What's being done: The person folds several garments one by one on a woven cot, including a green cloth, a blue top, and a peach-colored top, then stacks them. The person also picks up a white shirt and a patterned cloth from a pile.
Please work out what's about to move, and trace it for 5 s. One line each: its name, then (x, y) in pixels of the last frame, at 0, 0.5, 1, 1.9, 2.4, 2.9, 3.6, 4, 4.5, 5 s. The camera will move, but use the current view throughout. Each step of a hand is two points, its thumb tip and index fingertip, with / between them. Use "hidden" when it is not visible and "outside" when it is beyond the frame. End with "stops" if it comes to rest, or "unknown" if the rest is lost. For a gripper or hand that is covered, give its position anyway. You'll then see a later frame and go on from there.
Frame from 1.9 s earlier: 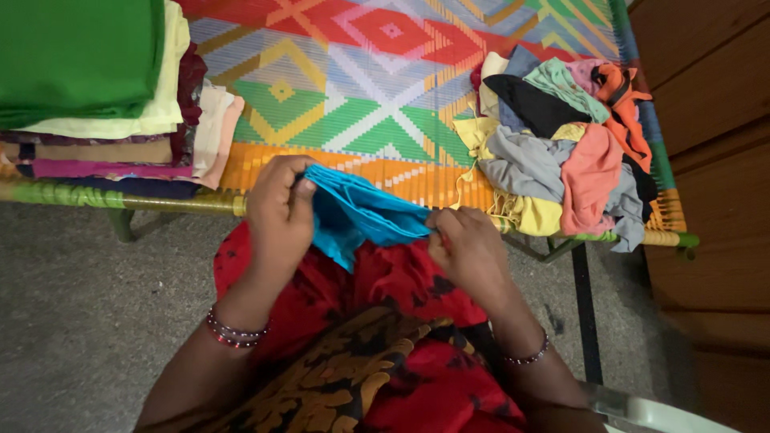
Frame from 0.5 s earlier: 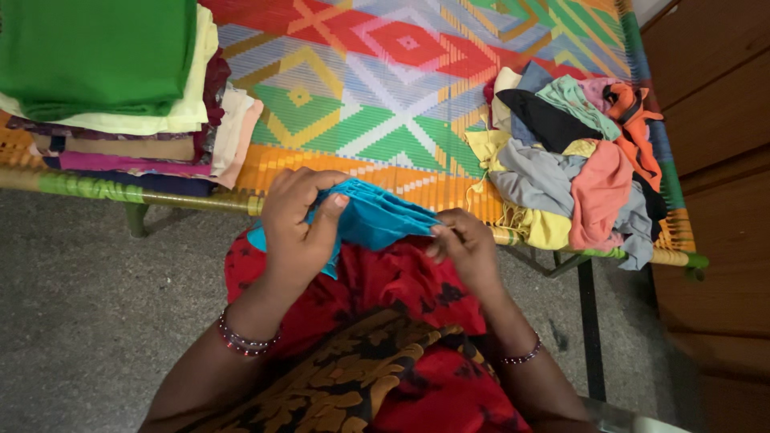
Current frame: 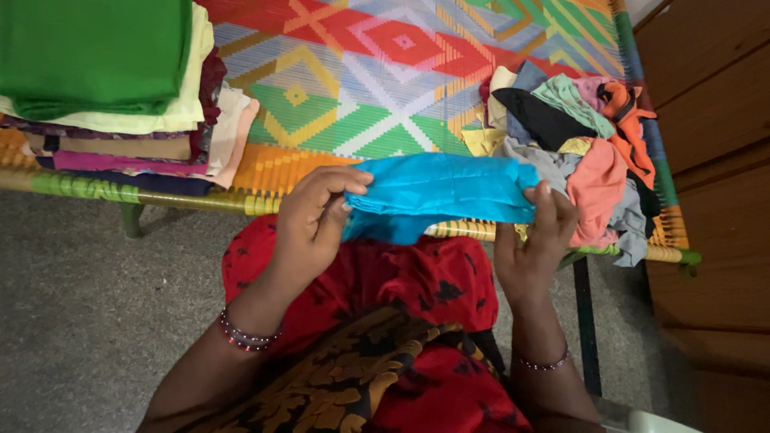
blue top with red trim: (439, 192) (442, 235) (444, 86) (381, 198) (380, 197) (380, 196) (395, 186) (381, 223) (377, 220) (372, 228)
left hand: (352, 195)/(360, 188) (347, 215)/(358, 203) (357, 102)/(367, 87) (335, 224)/(334, 227) (340, 188)/(331, 188) (352, 169)/(355, 175) (352, 173)/(357, 175) (338, 225)/(340, 229) (332, 212)/(339, 211) (334, 234)/(346, 229)
right hand: (509, 214)/(532, 184) (529, 224)/(532, 214) (526, 144)/(527, 121) (429, 267)/(424, 259) (419, 199)/(437, 184) (421, 189)/(416, 183) (456, 209)/(435, 207) (413, 271)/(411, 259) (407, 287)/(390, 269) (396, 306)/(377, 294)

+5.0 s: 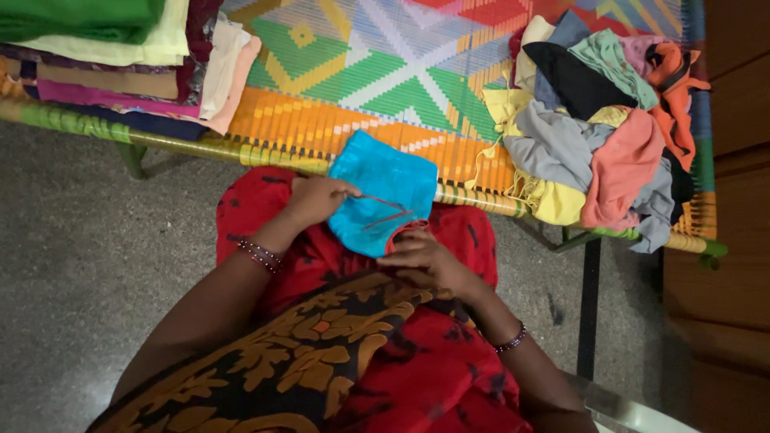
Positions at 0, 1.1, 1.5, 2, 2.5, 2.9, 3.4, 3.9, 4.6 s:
blue top with red trim: (383, 192) (368, 172) (364, 169) (377, 179) (382, 177) (371, 161) (331, 173) outside outside
left hand: (343, 196)/(355, 192) (339, 187)/(332, 175) (333, 184)/(326, 173) (346, 187)/(332, 187) (351, 170)/(347, 178) (400, 201)/(377, 174) (334, 164)/(344, 151) outside outside
right hand: (401, 276)/(382, 262) (415, 161)/(415, 134) (361, 211)/(364, 171) (397, 198)/(413, 168) (385, 226)/(384, 182) (397, 203)/(391, 169) (371, 223)/(372, 192) (400, 213)/(399, 203) (399, 220)/(398, 209)

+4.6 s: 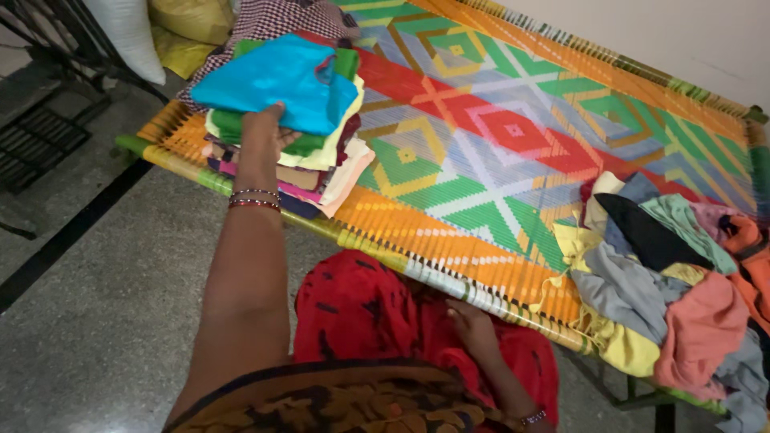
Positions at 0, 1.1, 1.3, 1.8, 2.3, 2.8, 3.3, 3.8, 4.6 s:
blue top with red trim: (279, 84) hidden hidden (292, 118) stops
peach-colored top: (703, 334) (695, 323) (694, 327) (635, 274) (449, 289) (448, 284) (451, 280) (439, 255) (438, 250)
left hand: (277, 104)/(275, 102) (359, 211)/(362, 199) (371, 218)/(376, 210) (398, 244)/(405, 235) (395, 256)/(401, 266) (415, 312)/(426, 284) (393, 241)/(398, 236) (354, 215)/(347, 201) (371, 221)/(376, 218)
right hand: (450, 311)/(450, 301) (652, 342)/(685, 351) (656, 350)/(688, 367) (606, 296)/(601, 283) (436, 333)/(431, 323) (491, 310)/(507, 292) (561, 295)/(554, 288) (571, 293)/(582, 284) (526, 301)/(522, 285)

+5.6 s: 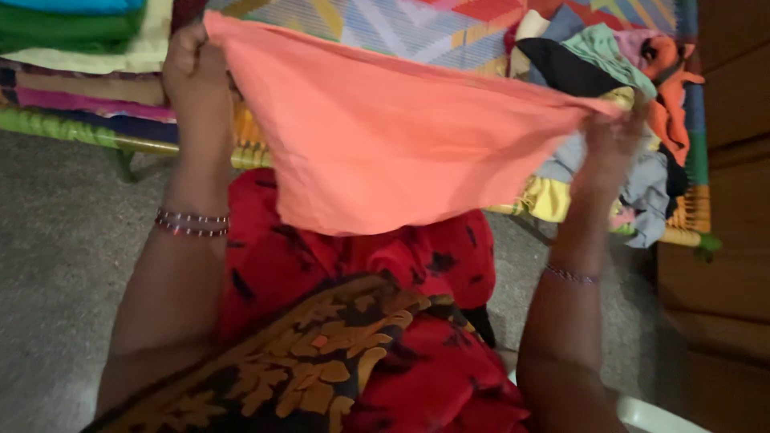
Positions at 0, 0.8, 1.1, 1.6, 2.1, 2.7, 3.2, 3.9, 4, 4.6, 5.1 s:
peach-colored top: (391, 138) (379, 167) (378, 166) (377, 164) (368, 166) (373, 167) (372, 166) (369, 166) (369, 167) (371, 159) (373, 161)
left hand: (218, 52)/(222, 43) (326, 182)/(330, 171) (336, 193)/(340, 182) (347, 199)/(343, 182) (293, 176)/(293, 164) (350, 213)/(363, 193) (354, 231)/(375, 217) (352, 236)/(379, 209) (353, 238)/(380, 208) (352, 219)/(356, 179) (329, 172)/(329, 143)
right hand: (600, 123)/(631, 102) (451, 202)/(466, 189) (455, 184)/(465, 177) (360, 230)/(354, 217) (440, 189)/(437, 181) (393, 201)/(396, 181) (396, 198)/(394, 191) (418, 200)/(408, 176) (417, 200)/(407, 177) (399, 199)/(400, 191) (418, 184)/(420, 157)

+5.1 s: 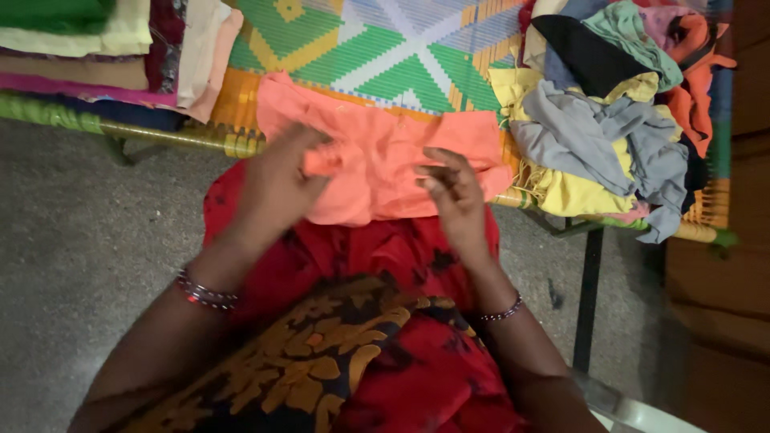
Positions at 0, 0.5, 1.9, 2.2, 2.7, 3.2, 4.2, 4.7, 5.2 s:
peach-colored top: (379, 159) (408, 184) (372, 182) (369, 185) (304, 135) (317, 104) (419, 183) (364, 144) (359, 152)
left hand: (331, 171)/(331, 139) (347, 168)/(353, 133) (250, 274)/(279, 197) (289, 276)/(319, 185) outside outside (373, 181)/(395, 163) (272, 51)/(306, 36) (266, 61)/(313, 27)
right hand: (428, 183)/(430, 153) (423, 182)/(425, 151) (406, 181)/(399, 179) (392, 188)/(389, 177) (444, 162)/(448, 156) (518, 154)/(527, 145) (400, 209)/(411, 186) (405, 203)/(422, 181) (381, 209)/(376, 192)

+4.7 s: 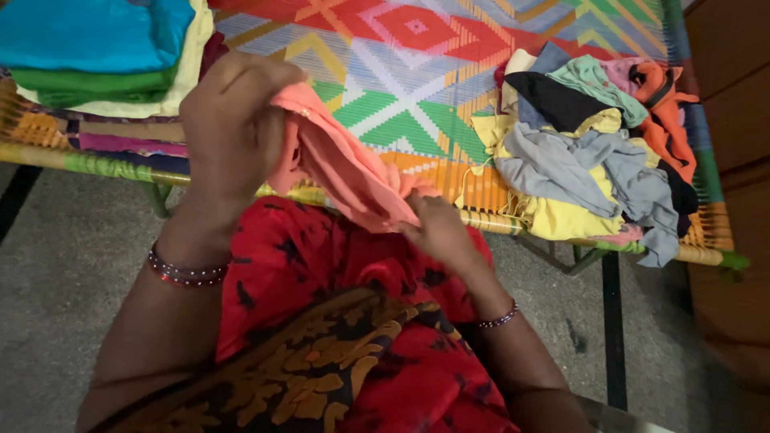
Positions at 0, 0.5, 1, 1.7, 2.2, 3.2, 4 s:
peach-colored top: (349, 166) (344, 170) (353, 184) (322, 171) (304, 166) (300, 163) (431, 189)
left hand: (272, 92)/(291, 80) (268, 98)/(294, 73) (292, 133)/(332, 115) (266, 118)/(267, 88) (233, 101)/(235, 75) (134, 84)/(137, 44) (333, 166)/(337, 145)
right hand: (395, 224)/(409, 205) (373, 229)/(367, 213) (396, 205)/(401, 184) (393, 214)/(385, 204) (389, 210)/(395, 212) (414, 215)/(432, 210) (641, 179)/(637, 178)

